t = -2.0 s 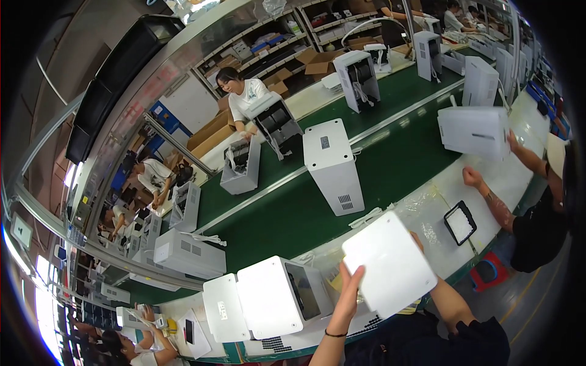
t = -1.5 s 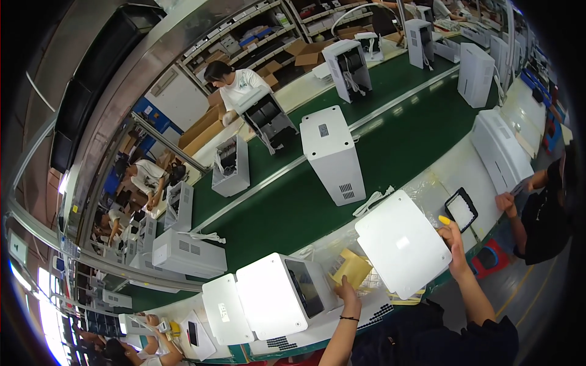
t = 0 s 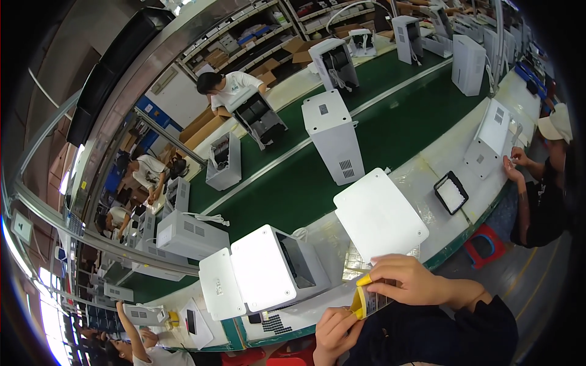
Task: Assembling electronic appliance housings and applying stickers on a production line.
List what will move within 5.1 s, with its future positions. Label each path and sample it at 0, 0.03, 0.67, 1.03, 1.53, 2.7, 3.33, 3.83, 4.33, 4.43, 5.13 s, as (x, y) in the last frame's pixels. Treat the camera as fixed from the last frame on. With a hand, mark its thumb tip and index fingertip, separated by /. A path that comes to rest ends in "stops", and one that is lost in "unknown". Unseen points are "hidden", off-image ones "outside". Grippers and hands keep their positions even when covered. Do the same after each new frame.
white dehumidifier unit: (380, 218) (380, 218) (380, 218) (380, 218) (380, 218) (380, 218) (380, 218) (380, 218) (380, 218) (380, 218) (397, 205)
yellow label backing sheet: (369, 300) (373, 299) (379, 300) (378, 293) (383, 283) (437, 252) (440, 246) (441, 244) (444, 239) (444, 239) (441, 259)
silver rating label: hidden hidden (371, 293) (367, 285) (372, 278) (395, 211) (398, 208) (398, 205) (399, 202) (399, 202) (401, 194)
left hand: (361, 318)/(355, 316) (362, 317)/(357, 314) (358, 298)/(362, 299) (355, 290)/(363, 289) (359, 282)/(364, 275) (416, 272)/(420, 263) (422, 267)/(425, 257) (424, 264)/(427, 255) (427, 259)/(430, 250) (428, 259)/(430, 249) (415, 265)/(418, 262)
right hand: (374, 293)/(372, 280) (372, 294)/(371, 282) (372, 282)/(372, 275) (379, 285)/(377, 280) (380, 268)/(383, 263) (395, 198)/(388, 187) (395, 196)/(393, 186) (396, 193)/(394, 184) (398, 191)/(396, 181) (399, 191)/(396, 182) (416, 177)/(410, 160)

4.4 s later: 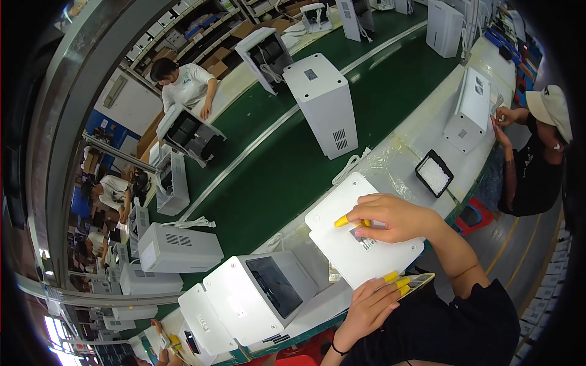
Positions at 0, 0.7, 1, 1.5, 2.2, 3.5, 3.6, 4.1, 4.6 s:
white dehumidifier unit: (361, 231) (364, 225) (333, 227) (323, 223) (316, 230) stops
yellow label backing sheet: (415, 285) (416, 322) (358, 303) (340, 312) (372, 295) (395, 230) stops
silver rating label: (363, 237) (365, 226) (324, 226) (317, 223) (312, 231) stops
left hand: (395, 304)/(399, 293) (378, 317)/(383, 310) (324, 299)/(336, 295) (314, 315)/(323, 312) (348, 299)/(351, 304) (372, 285)/(372, 277) (372, 285)/(372, 276) (364, 297)/(362, 292) (366, 295)/(365, 294)
right hand: (359, 238)/(356, 225) (382, 214)/(375, 185) (348, 210)/(343, 183) (359, 202)/(355, 181) (383, 282)/(378, 279) (381, 280)/(376, 276) (382, 280)/(376, 276) (379, 277)/(378, 272) (376, 257)/(381, 247)

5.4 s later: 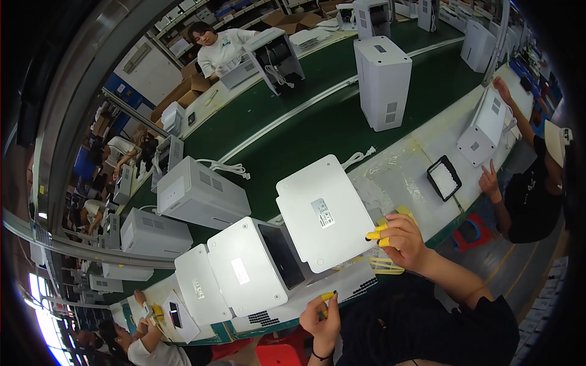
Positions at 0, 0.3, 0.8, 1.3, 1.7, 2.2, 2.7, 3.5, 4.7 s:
black rubber foot pad: (335, 293) (321, 273) (318, 263) stops
left hand: (334, 295)/(328, 296) (319, 277)/(310, 279) (314, 266)/(310, 267) (311, 268)/(301, 262) (310, 266)/(296, 259) (312, 265)/(295, 256) (313, 265)/(296, 257) (299, 280)/(277, 269) (277, 198)/(272, 182)
right hand: (380, 247)/(384, 244) (379, 247)/(384, 248) (376, 245)/(383, 242) (374, 245)/(381, 241) (372, 247)/(380, 238) (369, 221)/(374, 211) (331, 168)/(334, 161) (323, 167)/(320, 158) (323, 168)/(322, 160)

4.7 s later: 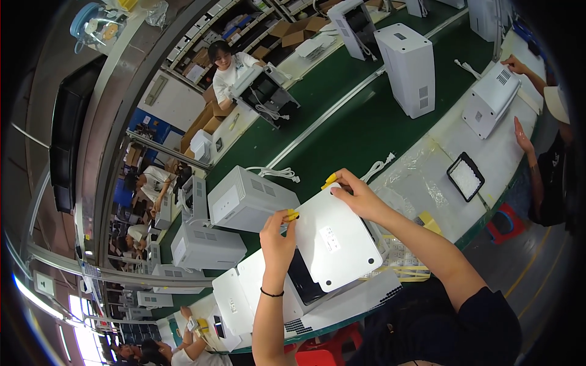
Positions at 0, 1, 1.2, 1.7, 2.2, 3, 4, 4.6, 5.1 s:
white dehumidifier unit: (335, 239) (319, 206) (303, 173) (320, 124) (286, 155) stops
white dehumidifier unit: (279, 288) (279, 288) (279, 288) (279, 288) (268, 287) (315, 247) (302, 260) stops
silver rating label: (330, 239) (296, 181) (280, 152) (305, 99) (273, 124) stops
black rubber foot pad: (371, 261) (336, 179) (315, 159) hidden hidden hidden hidden hidden hidden
black rubber foot pad: (328, 282) (296, 211) (278, 182) (301, 118) (291, 125) hidden hidden hidden hidden
left hand: (294, 224)/(286, 211) (256, 277)/(247, 263) (240, 303)/(231, 293) (240, 318)/(231, 313) (249, 320)/(238, 316) (384, 301)/(385, 294) (366, 305)/(365, 299) (310, 298)/(293, 295) (310, 303)/(305, 303)
right hand: (333, 191)/(332, 184) (325, 161)/(322, 152) (310, 133)/(313, 119) (332, 98)/(338, 85) (284, 277)/(289, 276) (336, 224)/(336, 211) (396, 300)/(392, 297) (390, 301)/(387, 298) (361, 309)/(361, 303)

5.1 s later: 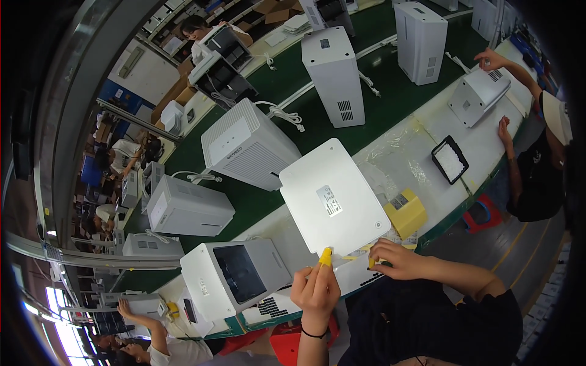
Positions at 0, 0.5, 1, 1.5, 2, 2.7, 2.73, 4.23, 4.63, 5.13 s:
white dehumidifier unit: (334, 199) (334, 199) (334, 199) (322, 209) (317, 216) (319, 219) (319, 219) (294, 250) (245, 238) (240, 165)
white dehumidifier unit: (249, 146) (249, 146) (249, 146) (249, 146) (249, 146) (249, 146) (249, 146) (267, 143) (320, 133) (398, 171)
black rubber foot pad: (327, 252) (326, 255) (326, 255) (319, 261) (315, 266) (317, 265) (316, 265) (318, 289) (275, 268) (267, 190)
black rubber foot pad: (369, 268) (375, 225) (372, 230) hidden hidden (365, 241) (365, 241) (349, 243) (287, 217) (269, 147)
left hand: (325, 266)/(322, 264) (301, 271)/(284, 267) (277, 250)/(239, 249) (276, 202)/(243, 193) (274, 196)/(258, 183) (279, 186)/(273, 177) (279, 186)/(274, 178) (330, 225)/(320, 228) (268, 197)/(260, 209) (254, 132)/(248, 140)
right hand: (374, 271)/(375, 264) (383, 229)/(384, 221) (370, 237)/(381, 210) (363, 238)/(374, 205) (358, 245)/(369, 210) (325, 170)/(327, 162) (325, 170)/(326, 161) (240, 120)/(260, 118) (300, 80)/(327, 95) (383, 103)/(413, 126)

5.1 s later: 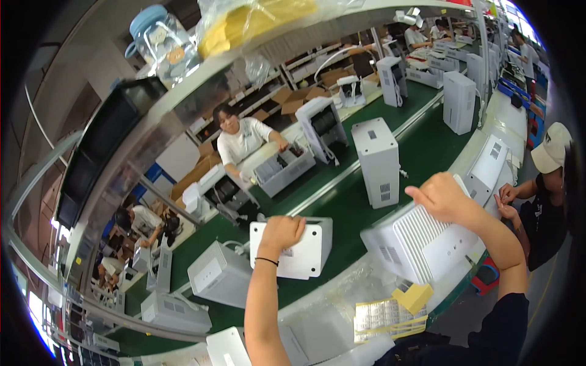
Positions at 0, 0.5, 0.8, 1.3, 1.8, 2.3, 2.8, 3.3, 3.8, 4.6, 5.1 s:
white dehumidifier unit: (291, 247) (312, 213) (330, 203) stops
white dehumidifier unit: (424, 236) (422, 250) (407, 249) (356, 277) (321, 339) (364, 306) stops
yellow label backing sheet: (413, 296) (413, 296) (413, 296) (413, 296) (413, 296) (413, 296) (429, 275) (426, 317) (402, 336) (426, 333) (425, 336)
silver rating label: hidden hidden hidden hidden hidden hidden hidden hidden (402, 330) (372, 311) (366, 313)
left hand: (303, 221)/(295, 227) (311, 191)/(306, 183) (296, 207)/(291, 198) (305, 305)/(319, 294) (266, 352)/(277, 325) (338, 315)/(314, 300) (383, 328)/(361, 315) (416, 327)/(417, 315) (387, 338)/(388, 328) (407, 344)/(410, 338) (405, 348)/(407, 340)
right hand: (410, 191)/(430, 203) (409, 226)/(432, 230) (401, 240)/(418, 239) (426, 229)/(424, 245) (359, 292)/(351, 284) (396, 265)/(399, 254) (443, 272)/(438, 264) (438, 302)/(437, 295) (412, 323)/(413, 321) (367, 309)/(359, 294) (363, 311)/(356, 296)

